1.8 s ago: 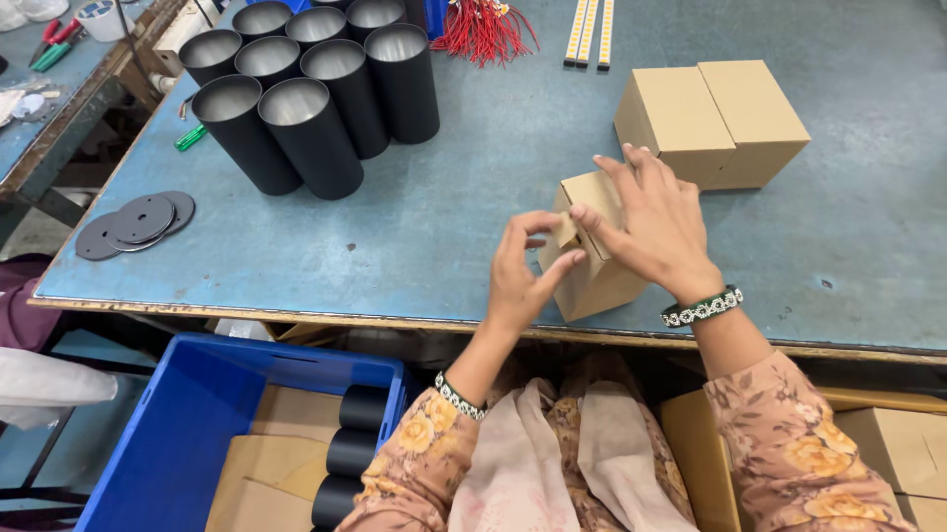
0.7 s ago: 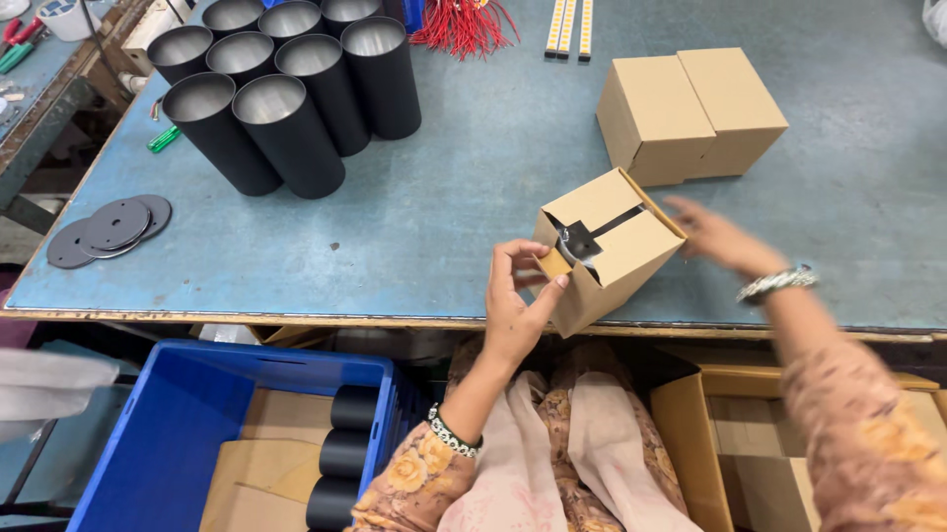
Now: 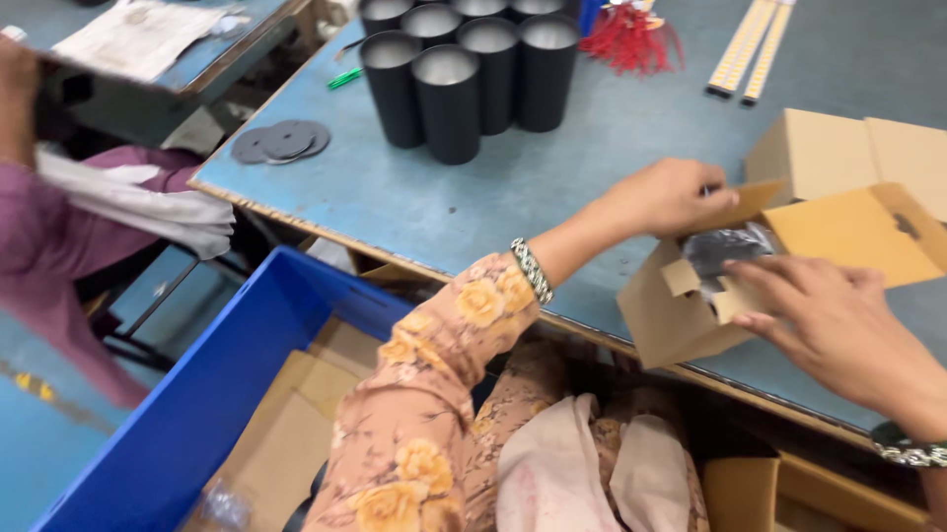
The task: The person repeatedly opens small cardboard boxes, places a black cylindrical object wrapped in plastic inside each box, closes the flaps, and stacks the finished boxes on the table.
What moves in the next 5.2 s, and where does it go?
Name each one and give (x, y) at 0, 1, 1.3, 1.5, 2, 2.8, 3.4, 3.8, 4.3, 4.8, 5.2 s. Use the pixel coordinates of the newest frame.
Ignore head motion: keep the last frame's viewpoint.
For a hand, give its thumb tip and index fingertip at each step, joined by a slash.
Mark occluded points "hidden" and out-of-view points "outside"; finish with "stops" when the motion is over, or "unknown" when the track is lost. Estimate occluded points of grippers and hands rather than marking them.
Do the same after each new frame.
small brown cardboard box: (703, 293) (744, 301) (773, 306) (773, 310) (730, 305) (721, 300) (721, 300) (721, 300) (721, 300) (721, 300) (734, 315)
black metal cylinder: (725, 254) (725, 254) (725, 254) (725, 254) (722, 286) (817, 217) (656, 92) (411, 133) (412, 156) stops
clear plastic bag: (729, 248) (762, 272) (779, 269) (793, 276) (762, 284) (860, 212) (753, 225) (742, 210) (772, 220) (800, 291) (784, 297)
left hand: (730, 205)/(716, 201) (725, 283)/(713, 284) (718, 243)/(724, 232) (754, 220)/(758, 201) (729, 299)/(736, 305) (759, 239)/(791, 219) (564, 93)/(560, 37) (404, 139)/(396, 124) (632, 259)/(658, 158) (745, 303)/(744, 305) (758, 257)/(773, 247)
right hand: (735, 322)/(731, 261) (818, 304)/(775, 301) (904, 314)/(885, 309) outside/(939, 341) (668, 334)/(710, 309) (776, 347)/(913, 294) (793, 277)/(832, 231) (763, 291)/(757, 270) (769, 297)/(768, 298) (946, 364)/(942, 349) (827, 347)/(820, 331)

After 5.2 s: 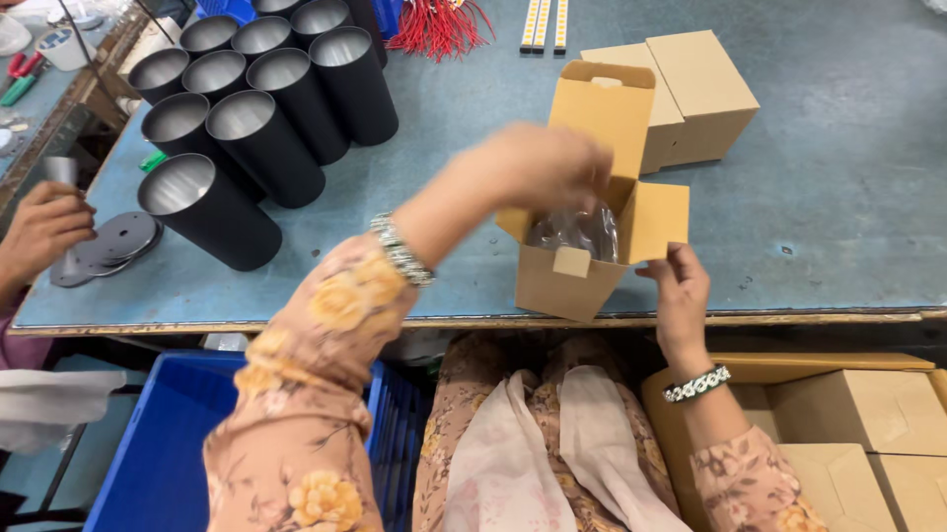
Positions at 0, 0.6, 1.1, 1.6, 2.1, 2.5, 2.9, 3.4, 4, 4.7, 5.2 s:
small brown cardboard box: (580, 254) (577, 249) (576, 240) (567, 230) (563, 215) (562, 211) (565, 206) (680, 190) (812, 78) (716, 96) (716, 96)
small brown cardboard box: hidden hidden hidden hidden hidden hidden hidden hidden hidden (866, 447) (819, 436)
left hand: (566, 199)/(579, 186) (545, 190)/(546, 169) (542, 188)/(543, 137) (559, 209)/(557, 189) (554, 246)/(554, 225) (546, 237)/(555, 227) (547, 234)/(557, 223) (484, 221)/(479, 199) (507, 252)/(491, 223) (513, 254)/(501, 226) (511, 252)/(504, 229)
right hand: (656, 256)/(649, 244) (617, 196)/(609, 175) (624, 197)/(651, 165) (571, 275)/(585, 267) (577, 266)/(589, 259) (580, 250)/(582, 239) (572, 236)/(583, 206) (721, 234)/(735, 123) (782, 132)/(864, 92) (753, 206)/(814, 173) (828, 434)/(888, 433)

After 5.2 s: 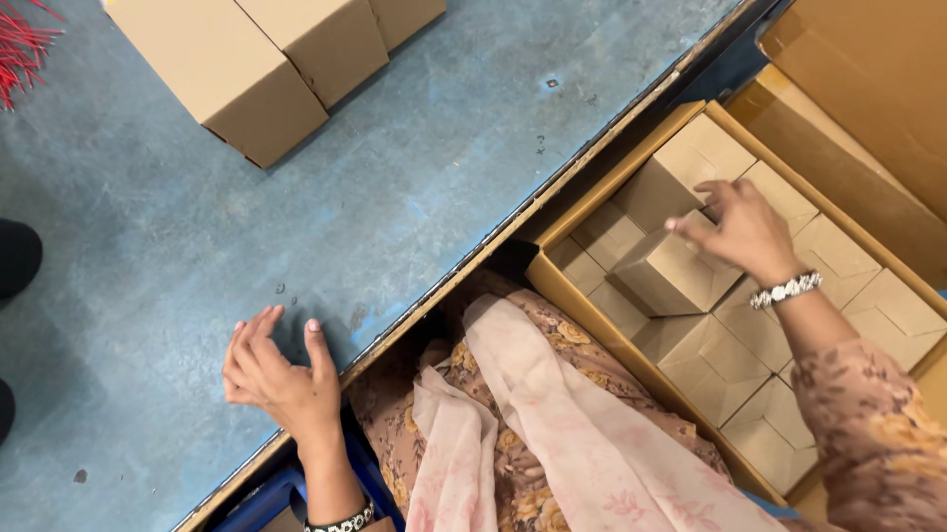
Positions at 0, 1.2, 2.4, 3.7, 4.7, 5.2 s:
small brown cardboard box: (681, 266) (437, 365) (222, 340) (283, 329) (319, 305) (313, 308)
clear plastic bag: hidden hidden hidden hidden (279, 252) (304, 251)
left hand: (312, 323)/(280, 310) (487, 439)/(349, 337) (310, 319)/(244, 342) (240, 305)/(165, 261) (136, 271)/(126, 238) (299, 277)/(296, 272)
right hand: (676, 229)/(706, 190) (456, 312)/(429, 263) (243, 313)/(188, 203) (345, 245)/(282, 193) (423, 252)/(411, 217) (346, 205)/(347, 194)

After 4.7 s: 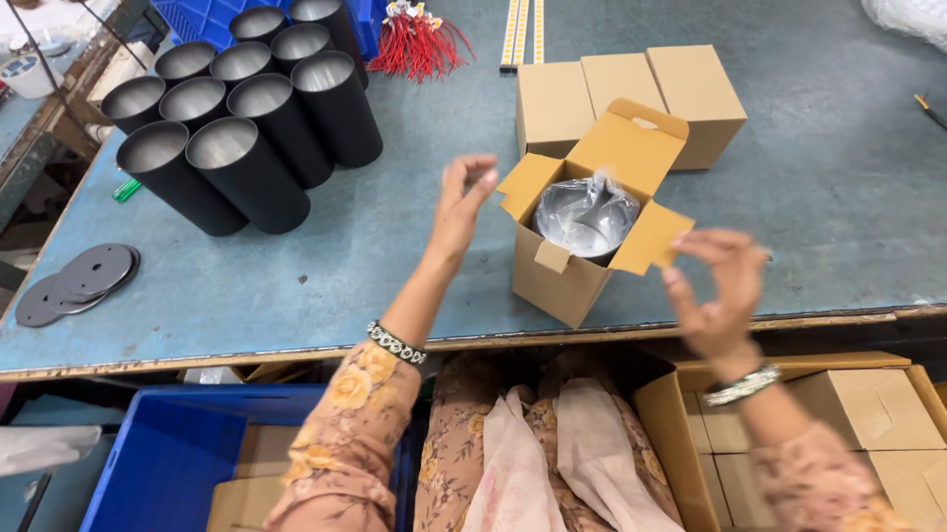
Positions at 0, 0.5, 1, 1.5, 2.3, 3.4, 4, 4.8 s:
small brown cardboard box: (577, 254) (567, 255) (571, 252) (584, 258) (568, 266) (552, 258) (566, 260) (564, 257)
black metal cylinder: (584, 222) (584, 222) (584, 222) (608, 234) (580, 144) (173, 236) stops
clear plastic bag: (586, 211) (597, 221) (601, 212) (618, 211) (575, 208) (560, 221) (560, 221) hidden
left hand: (497, 176)/(502, 159) (584, 231)/(584, 228) (593, 209)/(594, 208) (593, 252)/(594, 243) (572, 171)/(572, 151) (314, 195)/(289, 157) (561, 216)/(537, 174) (571, 228)/(568, 203)
right hand: (666, 267)/(676, 243) (644, 212)/(639, 211) (660, 218)/(654, 212) (589, 310)/(714, 236) (547, 253)/(633, 141) (613, 211)/(609, 212) (600, 209)/(589, 187) (567, 286)/(584, 272)

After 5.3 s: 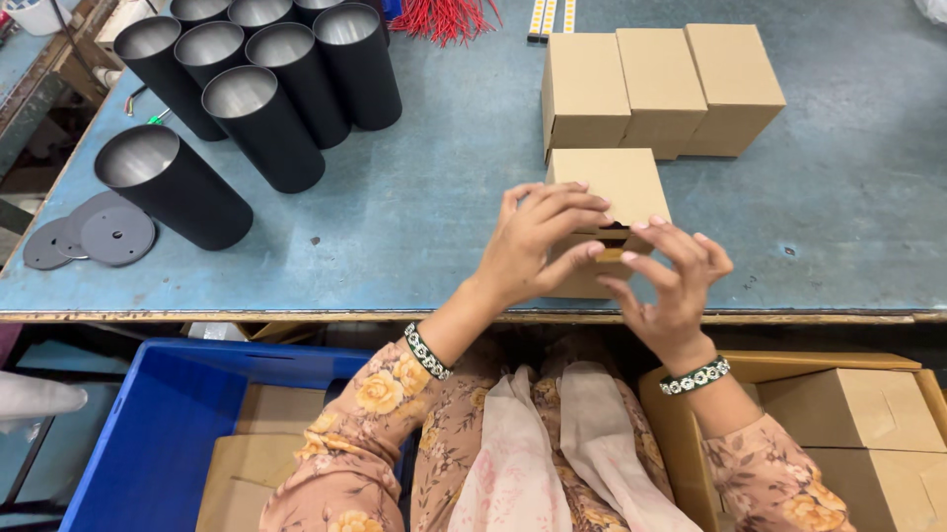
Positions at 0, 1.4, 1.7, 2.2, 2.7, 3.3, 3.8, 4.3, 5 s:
small brown cardboard box: (732, 86) (732, 86) (732, 86) (733, 64) (671, 87) stops
small brown cardboard box: (604, 219) (707, 147) (874, 121) (807, 38) (746, 95) stops
small brown cardboard box: hidden hidden hidden hidden hidden (854, 417) (798, 409) (875, 399) (626, 238)
small brown cardboard box: (584, 89) (584, 89) (584, 89) (583, 85) (538, 96) stops
small brown cardboard box: (660, 89) (660, 89) (660, 89) (653, 81) (611, 93) stops
left hand: (597, 249)/(604, 222) (526, 232)/(526, 199) (538, 255)/(516, 217) (542, 255)/(518, 219) (544, 265)/(524, 230) (542, 266)/(529, 234) (540, 268)/(528, 237) (568, 284)/(551, 238) (627, 276)/(591, 183)
right hand: (601, 272)/(627, 260) (712, 245)/(719, 138) (818, 218)/(920, 180) (761, 139)/(834, 92) (838, 229)/(877, 209) (840, 368)/(940, 354) (751, 406)/(821, 367) (887, 368)/outside (743, 242)/(763, 196)

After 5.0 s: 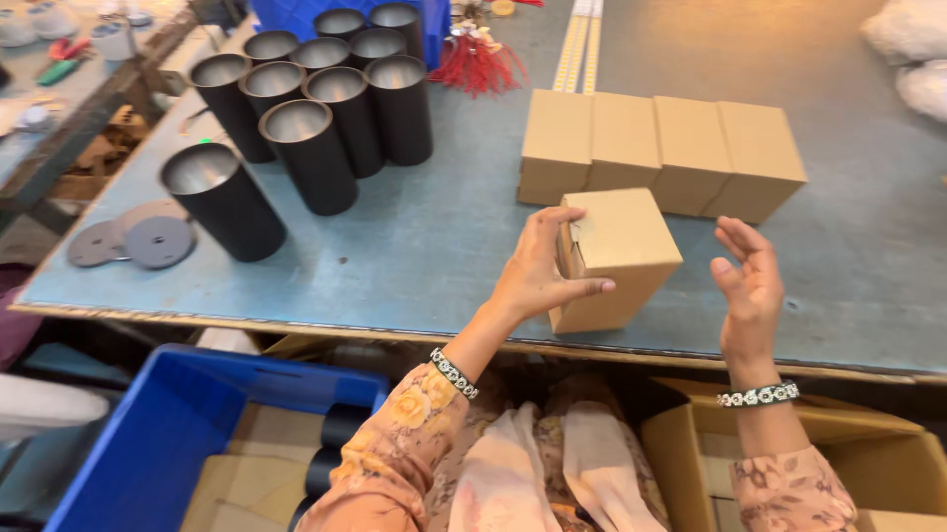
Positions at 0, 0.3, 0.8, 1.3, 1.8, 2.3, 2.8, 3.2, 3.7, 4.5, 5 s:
small brown cardboard box: (613, 257) (590, 246) (579, 260) (596, 256) (604, 250) (602, 255) (601, 254) (606, 252) (596, 253) (582, 264) (594, 281)
left hand: (614, 292)/(581, 208) (588, 287)/(557, 211) (566, 259)/(536, 232) (571, 261)/(545, 238) (578, 256)/(550, 239) (577, 259)/(550, 241) (567, 260)/(544, 251) (557, 262)/(528, 250) (562, 229)/(551, 193) (539, 205)/(552, 198) (579, 217)/(598, 206)
right hand: (716, 261)/(731, 222) (601, 246)/(612, 200) (562, 203)/(568, 191) (578, 236)/(577, 195) (591, 226)/(587, 187) (581, 243)/(585, 189) (607, 186)/(590, 161) (692, 188)/(681, 166) (694, 221)/(689, 212) (615, 281)/(657, 234) (698, 271)/(700, 261)

